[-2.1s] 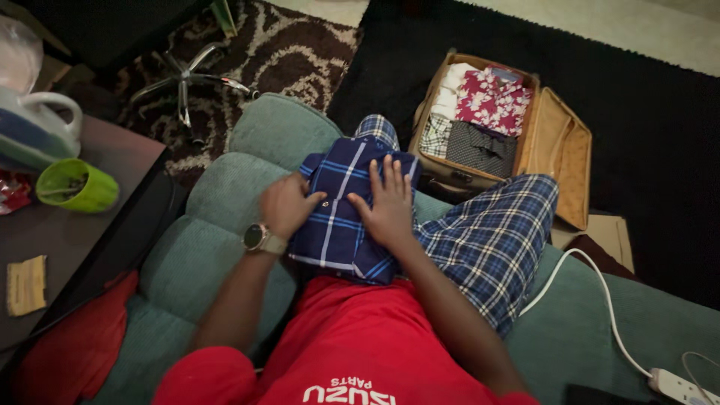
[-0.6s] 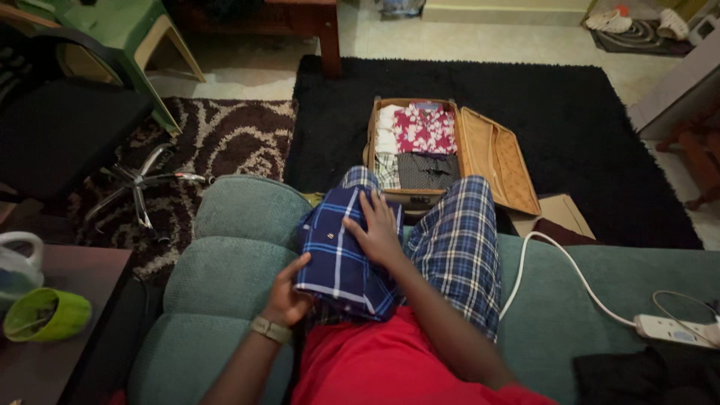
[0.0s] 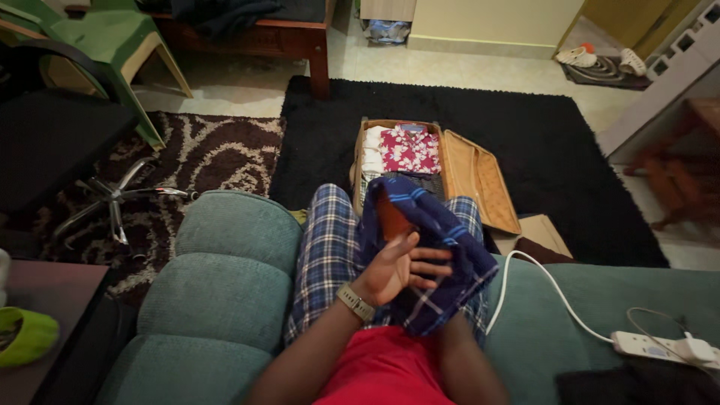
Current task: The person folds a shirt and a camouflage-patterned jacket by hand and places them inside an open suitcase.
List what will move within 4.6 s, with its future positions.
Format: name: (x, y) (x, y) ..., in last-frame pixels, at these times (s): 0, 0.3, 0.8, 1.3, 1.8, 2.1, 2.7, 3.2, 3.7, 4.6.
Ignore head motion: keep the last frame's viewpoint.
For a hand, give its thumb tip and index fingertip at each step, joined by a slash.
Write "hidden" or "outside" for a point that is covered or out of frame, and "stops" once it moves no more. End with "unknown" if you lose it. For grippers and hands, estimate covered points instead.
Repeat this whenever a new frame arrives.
blue plaid shirt with orange lining: (428, 253) (415, 260) (359, 289) (358, 280) (338, 279) (338, 276) (342, 266) (347, 264) (336, 270) (334, 281)
left hand: (411, 234)/(429, 230) (405, 229)/(438, 220) (293, 250)/(309, 247) (307, 250)/(310, 243) (300, 260)/(280, 231) (298, 254)/(285, 230) (298, 238)/(291, 233) (305, 224)/(301, 214) (306, 260)/(333, 251) (320, 272)/(342, 261)
right hand: (437, 231)/(405, 225) (436, 255)/(401, 249) (390, 264)/(356, 269) (435, 229)/(405, 229) (372, 253)/(382, 226) (377, 241)/(382, 222) (388, 226)/(390, 224) (392, 228)/(391, 224) (360, 255)/(337, 242) (383, 273)/(350, 257)

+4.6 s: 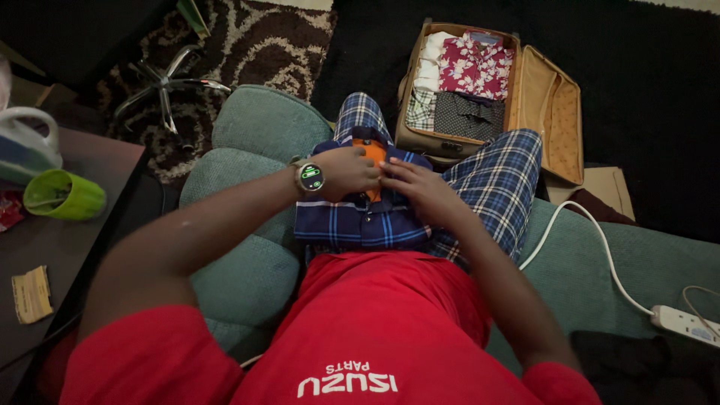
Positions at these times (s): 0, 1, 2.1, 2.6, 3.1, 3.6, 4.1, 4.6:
left hand: (349, 190)/(374, 182) (341, 201)/(370, 191) (344, 201)/(362, 192) (346, 213)/(350, 189) (344, 208)/(351, 192) (371, 157)/(360, 134) (335, 144)/(340, 133) (335, 158)/(332, 143)
right hand: (416, 200)/(383, 178) (413, 202)/(380, 192) (382, 188)/(377, 175) (404, 192)/(391, 182) (406, 204)/(396, 197) (376, 146)/(384, 121) (379, 156)/(387, 138) (385, 153)/(395, 143)

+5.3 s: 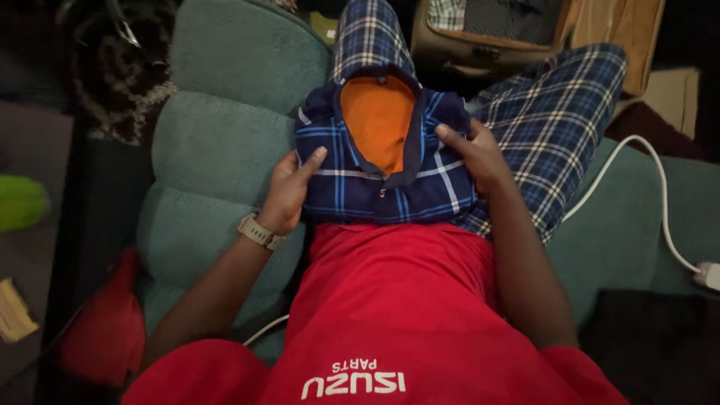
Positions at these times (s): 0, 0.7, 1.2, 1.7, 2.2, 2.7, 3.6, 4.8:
blue plaid shirt with orange lining: (385, 152) outside outside outside outside outside outside outside
green camouflage top: (323, 27) (323, 27) (323, 27) (323, 27) (323, 27) (323, 27) (323, 27) (343, 51)
left hand: (325, 156)/(327, 149) outside/(462, 6) outside (452, 26)/(446, 39) (451, 18)/(426, 22) (452, 44)/(443, 49) (436, 11)/(438, 2) (372, 16)/outside
right hand: (440, 131)/(441, 120) (542, 51)/(546, 43) outside outside outside (472, 2)/outside (436, 41)/(441, 36) (410, 28)/(407, 21)

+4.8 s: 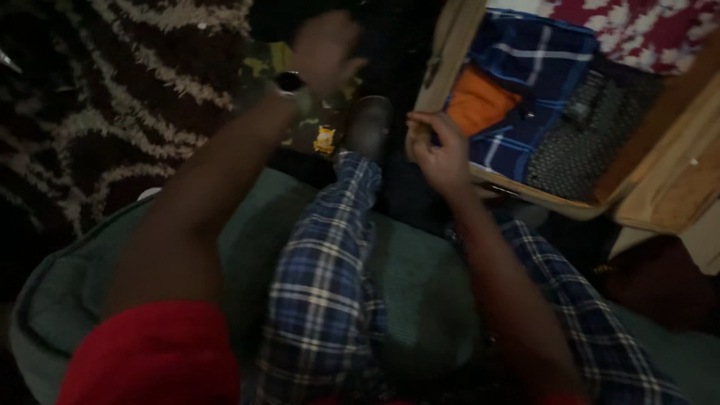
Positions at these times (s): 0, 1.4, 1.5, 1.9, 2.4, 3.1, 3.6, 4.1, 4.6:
green camouflage top: (309, 107) (322, 110) (335, 94) (462, 237) outside outside outside (280, 395) (282, 394)
left hand: (359, 64)/(353, 27) (257, 72)/(261, 76) (258, 72)/(271, 69) (266, 274)/(314, 193) outside outside outside outside outside
right hand: (419, 132)/(414, 116) (300, 92)/(304, 91) (307, 103)/(313, 102) outside unknown

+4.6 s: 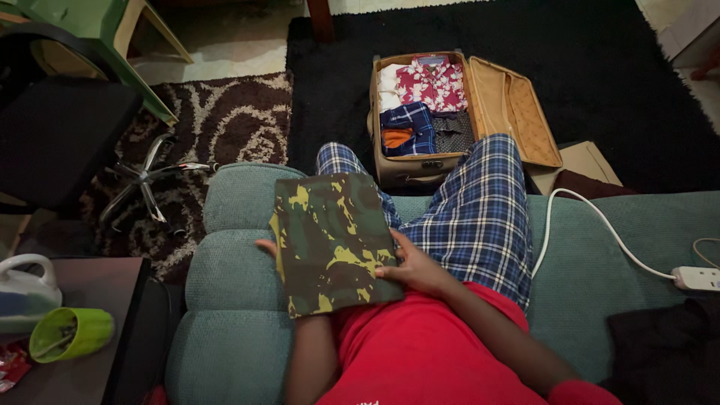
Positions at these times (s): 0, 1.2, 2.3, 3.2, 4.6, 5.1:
green camouflage top: (335, 243) (335, 248) (332, 247) (332, 246) (400, 230) (411, 229)
left hand: (257, 247)/(292, 213) (296, 237)/(276, 223) (313, 253)/(286, 240) (321, 244)/(303, 212) (486, 216)/(454, 166) (514, 224)/(486, 176)
right hand: (377, 271)/(388, 230) (320, 246)/(323, 212) (317, 247)/(320, 214) (329, 236)/(322, 207) (489, 211)/(449, 164) (508, 180)/(495, 161)

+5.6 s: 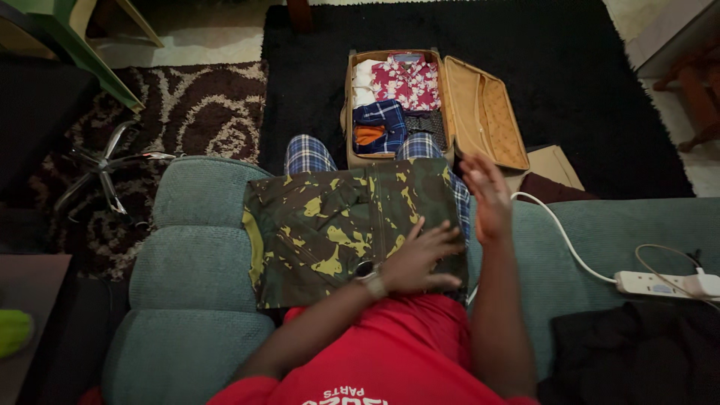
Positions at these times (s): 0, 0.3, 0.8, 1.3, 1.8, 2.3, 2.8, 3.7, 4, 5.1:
green camouflage top: (356, 233) (358, 230) (358, 226) (360, 234) (384, 232) (394, 230) (400, 229) (399, 224) (372, 229) (369, 233)
left hand: (459, 284)/(460, 243) (400, 269)/(399, 254) (391, 263)/(372, 236) (402, 261)/(386, 235) (518, 265)/(504, 239) (518, 278)/(520, 238) (440, 266)/(429, 201) (413, 248)/(429, 242) (401, 245)/(418, 243) (398, 267)/(396, 242)
right hand: (476, 173)/(477, 155) (386, 167)/(392, 145) (380, 165)/(378, 160) (393, 164)/(388, 159) (483, 155)/(483, 149) (504, 177)/(502, 167) (517, 178)/(511, 163) (496, 163)/(500, 136) (393, 190)/(398, 168) (382, 168)/(380, 165)

